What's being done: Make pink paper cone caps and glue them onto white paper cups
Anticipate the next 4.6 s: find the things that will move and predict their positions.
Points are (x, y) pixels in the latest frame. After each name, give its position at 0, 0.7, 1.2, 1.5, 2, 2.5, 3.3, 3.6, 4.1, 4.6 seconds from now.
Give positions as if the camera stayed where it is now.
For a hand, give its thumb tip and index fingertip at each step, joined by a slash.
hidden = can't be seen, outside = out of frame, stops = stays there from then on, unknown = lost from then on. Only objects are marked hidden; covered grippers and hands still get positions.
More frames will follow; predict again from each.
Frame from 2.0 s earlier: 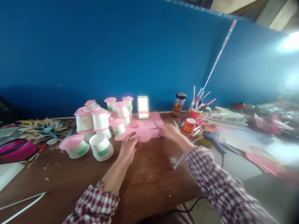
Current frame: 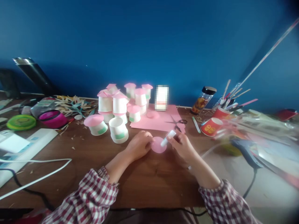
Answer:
white glue stick: (168, 138) (163, 140) (161, 142) (160, 143) (160, 144) (161, 144) (166, 141) (163, 144) (169, 139) (171, 138)
right hand: (167, 137)/(167, 140) (161, 143)/(164, 144) (159, 146)/(161, 145) (159, 147)/(160, 147) (158, 147)/(160, 147) (160, 147)/(161, 147) (164, 142)/(164, 144) (162, 146)/(163, 147) (169, 139)/(168, 141) (170, 136)/(170, 139)

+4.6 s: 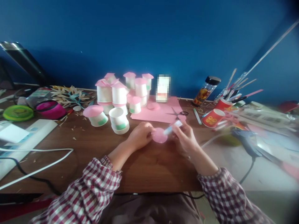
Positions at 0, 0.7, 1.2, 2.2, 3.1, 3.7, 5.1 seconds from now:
pink paper circle (cone cap): (159, 135) (159, 135) (157, 135) (159, 135) (159, 137) (162, 127) (160, 125)
white glue stick: (173, 128) (188, 120) (165, 135) (192, 117) (195, 119) stops
left hand: (153, 135)/(157, 130) (153, 134)/(156, 130) (152, 134)/(156, 134) (153, 134)/(156, 130) (155, 135)/(158, 132) (158, 129)/(157, 129) (160, 129)/(157, 128)
right hand: (172, 127)/(172, 129) (185, 121)/(184, 118) (164, 138)/(163, 138) (194, 118)/(195, 118) (165, 137)/(167, 135) (165, 134)/(164, 132) (162, 130)/(163, 131)

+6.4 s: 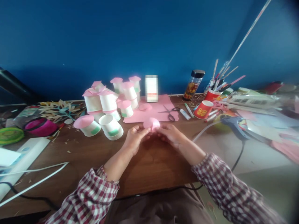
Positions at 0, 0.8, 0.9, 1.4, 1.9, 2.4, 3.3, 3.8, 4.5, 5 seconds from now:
pink paper circle (cone cap): (151, 124) (151, 125) (150, 126) (151, 126) (148, 129) (151, 124) (157, 107) stops
white glue stick: (185, 114) (185, 114) (185, 114) (185, 114) (185, 114) (185, 114) (185, 114) (185, 114) (178, 116) (156, 128)
left hand: (152, 128)/(148, 127) (153, 129)/(145, 121) (152, 128)/(145, 121) (153, 129)/(145, 120) (151, 128)/(144, 118) (152, 129)/(145, 118) (151, 128)/(147, 122) (154, 131)/(151, 125) (157, 131)/(157, 128) (162, 131)/(161, 125)
right hand: (155, 128)/(155, 130) (155, 130)/(155, 127) (154, 131)/(155, 127) (155, 129)/(155, 125) (153, 132)/(154, 127) (157, 127)/(158, 123) (175, 124)/(173, 122) (186, 137)/(185, 138) (183, 121)/(182, 122) (176, 134)/(174, 129)

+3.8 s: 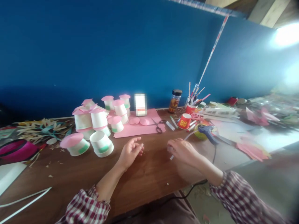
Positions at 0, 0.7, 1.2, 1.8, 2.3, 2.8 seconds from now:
white glue stick: (170, 126) (163, 128) (145, 141) (147, 142) (149, 144) (151, 145)
clear glue stick cap: (170, 148) hidden hidden (160, 139) (160, 139) (158, 142)
left hand: (143, 144)/(141, 139) (146, 144)/(146, 141) (150, 143)/(150, 138) (149, 144)/(150, 136) (149, 146)/(150, 142) (151, 148)/(152, 143)
right hand: (172, 147)/(171, 147) (168, 132)/(168, 133) (162, 145)/(161, 140) (160, 141)/(161, 139) (161, 141)/(159, 137) (160, 143)/(158, 142)

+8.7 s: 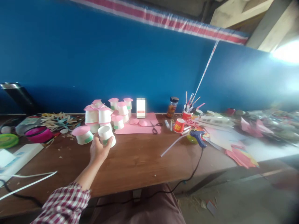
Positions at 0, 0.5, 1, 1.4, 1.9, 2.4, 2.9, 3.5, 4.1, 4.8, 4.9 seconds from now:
white paper cup with green print: (106, 134) (106, 135) (102, 134) (97, 135) (95, 136) (91, 136) (129, 138) (137, 143) stops
white paper cup: (110, 143) (110, 144) (107, 142) hidden hidden hidden hidden (113, 134) (108, 134) (112, 132) (136, 135)
left hand: (112, 137)/(101, 132) (113, 137)/(101, 132) (113, 139)/(102, 132) (113, 141)/(103, 131) (116, 141)/(94, 131) (114, 140)/(95, 131) unknown

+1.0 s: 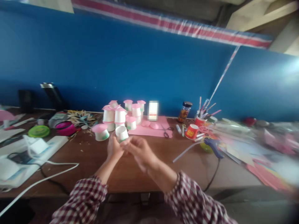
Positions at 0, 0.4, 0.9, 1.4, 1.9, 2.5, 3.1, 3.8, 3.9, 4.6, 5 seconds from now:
white paper cup with green print: (122, 133) (118, 133) (118, 134) (115, 134) (148, 139) (155, 145) stops
white paper cup: (122, 141) hidden hidden hidden hidden (130, 134) (123, 133) (128, 131) (153, 137) (178, 134) (179, 135)
left hand: (128, 139)/(118, 131) (128, 140)/(119, 130) (130, 141)/(111, 129) (129, 140)/(112, 130) unknown
right hand: (124, 136)/(123, 140) (116, 139)/(118, 124) (118, 133)/(124, 118) (117, 131)/(124, 115) (146, 141)/(147, 129) (164, 149)/(165, 138) (159, 152)/(159, 142) (166, 158)/(165, 146) (165, 157)/(168, 139) (176, 140)/(179, 131) (182, 140)/(184, 135)

